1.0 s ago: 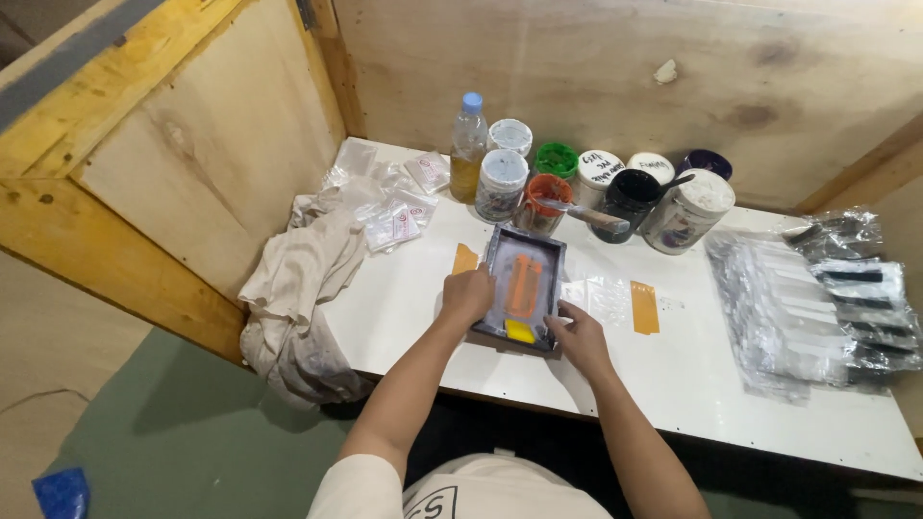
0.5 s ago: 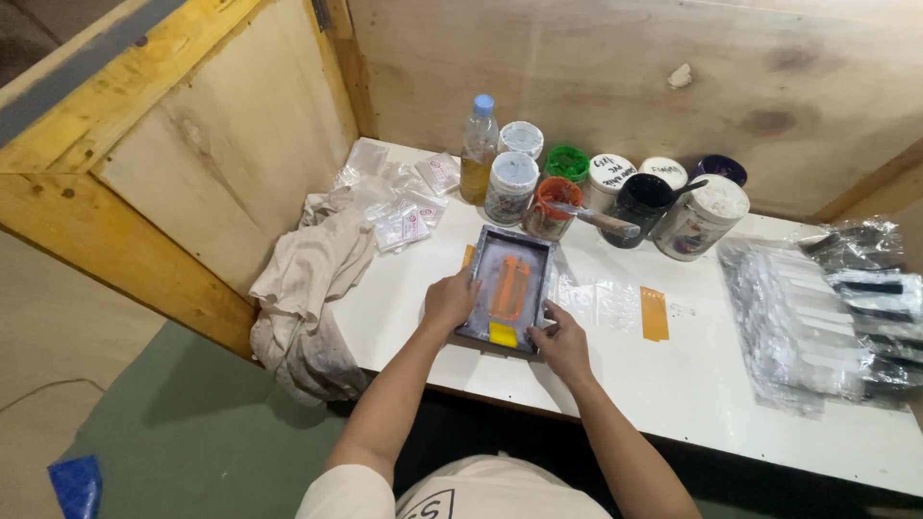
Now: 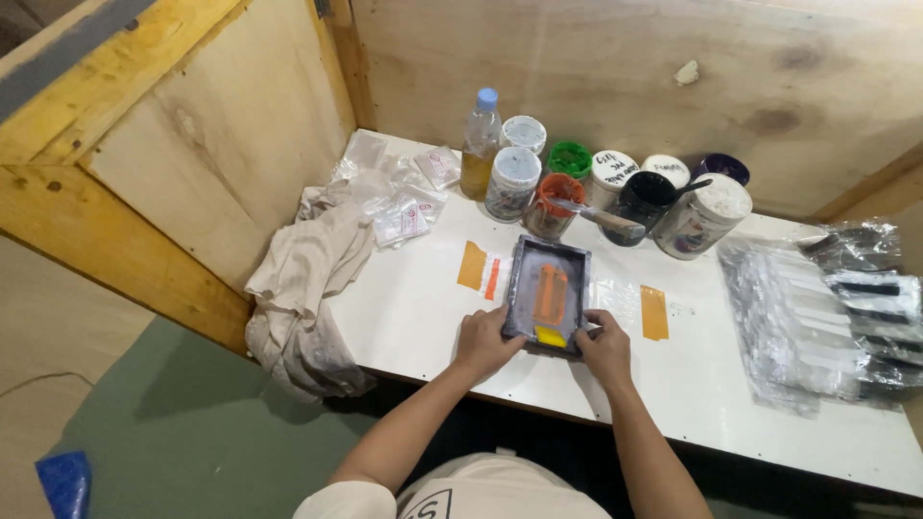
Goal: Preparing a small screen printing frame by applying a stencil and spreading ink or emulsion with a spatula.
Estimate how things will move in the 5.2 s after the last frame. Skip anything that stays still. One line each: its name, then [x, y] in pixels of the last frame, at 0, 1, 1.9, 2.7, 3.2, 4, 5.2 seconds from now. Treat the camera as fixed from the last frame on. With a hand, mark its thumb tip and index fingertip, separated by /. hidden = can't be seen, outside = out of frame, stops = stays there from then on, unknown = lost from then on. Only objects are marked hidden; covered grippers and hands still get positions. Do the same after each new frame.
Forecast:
small dark screen printing frame: [548, 296] [534, 289] [538, 290] [536, 291] [530, 286] stops
small yellow squeegee: [549, 336] [549, 336] [549, 336] [549, 336] [523, 326] [519, 259] hidden
left hand: [523, 336]/[510, 326] [505, 335]/[492, 304] [504, 338]/[492, 308] [500, 335]/[490, 301] [497, 319]/[500, 263] [484, 317]/[504, 254] [474, 300]/[501, 256]
right hand: [576, 335]/[582, 318] [564, 325]/[566, 310] [567, 326]/[568, 313] [571, 321]/[581, 309] [534, 349]/[532, 323] [532, 304]/[525, 297] [528, 283]/[528, 279]

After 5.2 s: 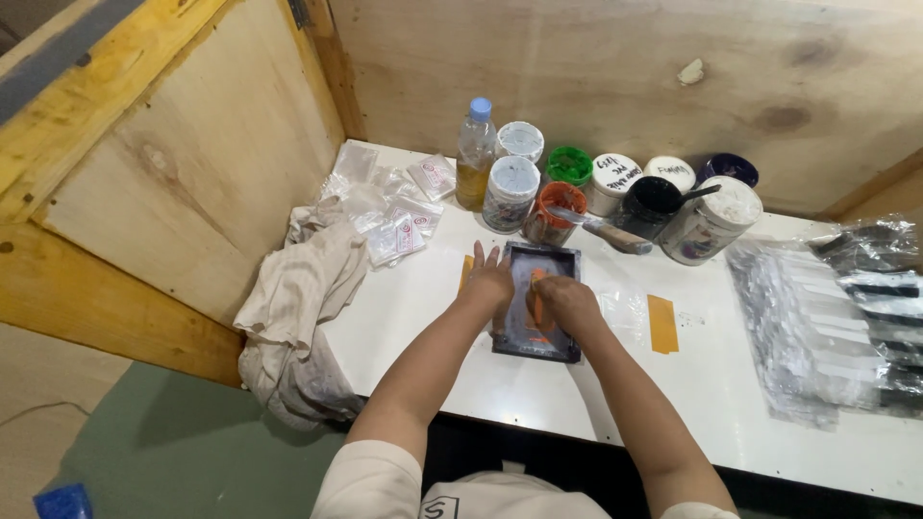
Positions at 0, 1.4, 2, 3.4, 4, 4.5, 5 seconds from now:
small yellow squeegee: hidden [539, 278] [539, 322] [551, 318] [536, 325] [544, 288] [535, 274]
right hand: [537, 299]/[536, 295] [546, 289]/[542, 284] [539, 328]/[537, 318] [548, 327]/[545, 315] [537, 341]/[536, 331] [548, 287]/[549, 274] [542, 274]/[536, 275]

